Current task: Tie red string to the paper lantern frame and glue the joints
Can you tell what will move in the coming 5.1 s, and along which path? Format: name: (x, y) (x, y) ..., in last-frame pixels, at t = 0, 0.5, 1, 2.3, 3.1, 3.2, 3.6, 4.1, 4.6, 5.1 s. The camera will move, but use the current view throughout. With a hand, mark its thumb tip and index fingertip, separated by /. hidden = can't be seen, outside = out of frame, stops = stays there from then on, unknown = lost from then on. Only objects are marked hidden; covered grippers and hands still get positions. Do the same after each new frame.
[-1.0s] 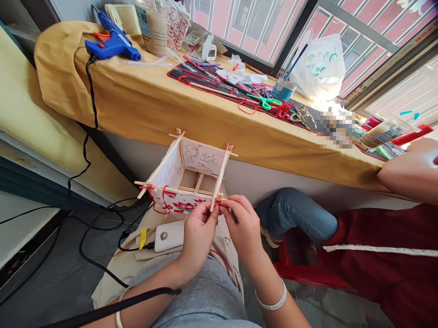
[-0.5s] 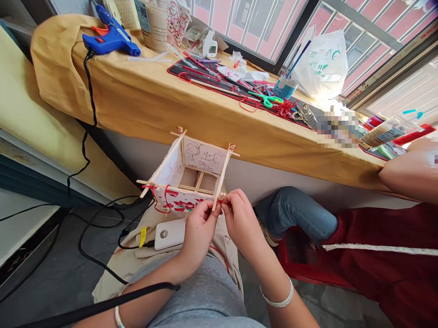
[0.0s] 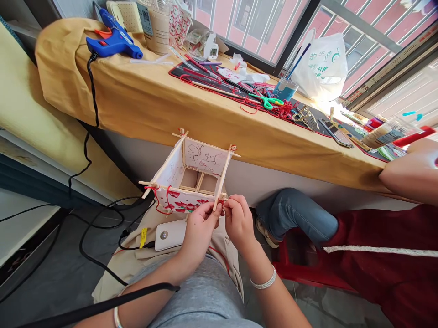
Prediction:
left hand: (224, 205)/(226, 207) (223, 204)/(225, 203) (218, 205)/(222, 205) (219, 210)/(224, 212) (220, 212)/(224, 215) (220, 212)/(225, 214) (219, 212)/(224, 212) (218, 214)/(224, 215) (220, 214)/(226, 215) (222, 211)/(225, 215)
right hand: (226, 205)/(220, 208) (228, 203)/(224, 207) (226, 205)/(220, 205) (228, 209)/(224, 212) (237, 217)/(235, 218) (231, 216)/(226, 216) (230, 213)/(224, 212) (229, 213)/(225, 213) (229, 212)/(225, 214) (230, 209)/(228, 215)

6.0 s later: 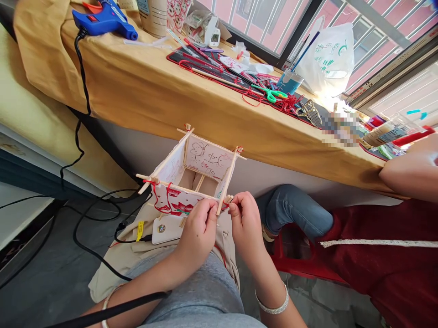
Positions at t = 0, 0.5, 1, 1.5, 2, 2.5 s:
red string: (225, 204) (227, 203) (225, 207) (222, 206) (222, 214) (220, 213)
left hand: (215, 206)/(221, 212) (215, 208)/(221, 215) (219, 210)/(224, 211) (218, 210)/(221, 212) (218, 223)/(220, 228) (224, 222)/(226, 220)
right hand: (233, 201)/(231, 210) (239, 201)/(234, 205) (234, 207)/(228, 211) (229, 208)/(223, 210) (228, 221)/(227, 221) (226, 211)/(226, 210)

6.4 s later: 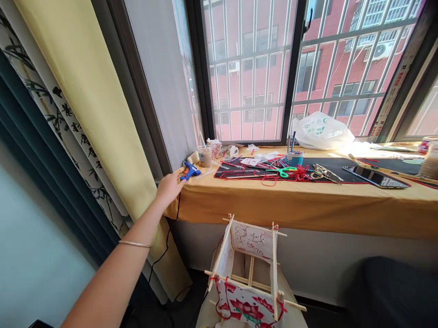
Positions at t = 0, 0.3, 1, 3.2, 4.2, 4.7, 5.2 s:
paper lantern with wooden stick frame: (249, 272) (249, 272) (249, 272) (252, 265) stops
blue hot glue gun: (190, 170) (192, 170) (285, 276) outside outside outside outside
red string: (281, 308) (281, 308) hidden (279, 299) (282, 300) stops
left hand: (187, 179)/(183, 176) (190, 178)/(185, 178) (262, 327)/(256, 298) (283, 304)/(283, 317) (282, 297)/(279, 287) (279, 294)/(280, 289) (277, 294)/(280, 290)

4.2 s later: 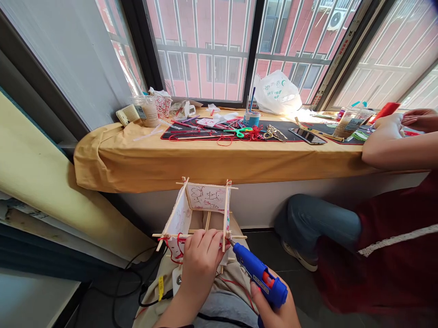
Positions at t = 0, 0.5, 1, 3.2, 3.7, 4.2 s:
paper lantern with wooden stick frame: (201, 221) (201, 221) (200, 221) (199, 221) (186, 224) (186, 224)
blue hot glue gun: (261, 276) (263, 277) (265, 279) hidden hidden (109, 125)
left hand: (225, 240)/(224, 233) (222, 239)/(224, 235) (221, 239)/(224, 236) (226, 254)/(226, 237) unknown
right hand: (253, 280)/(247, 279) (254, 284)/(255, 273) (253, 285)/(257, 272) unknown

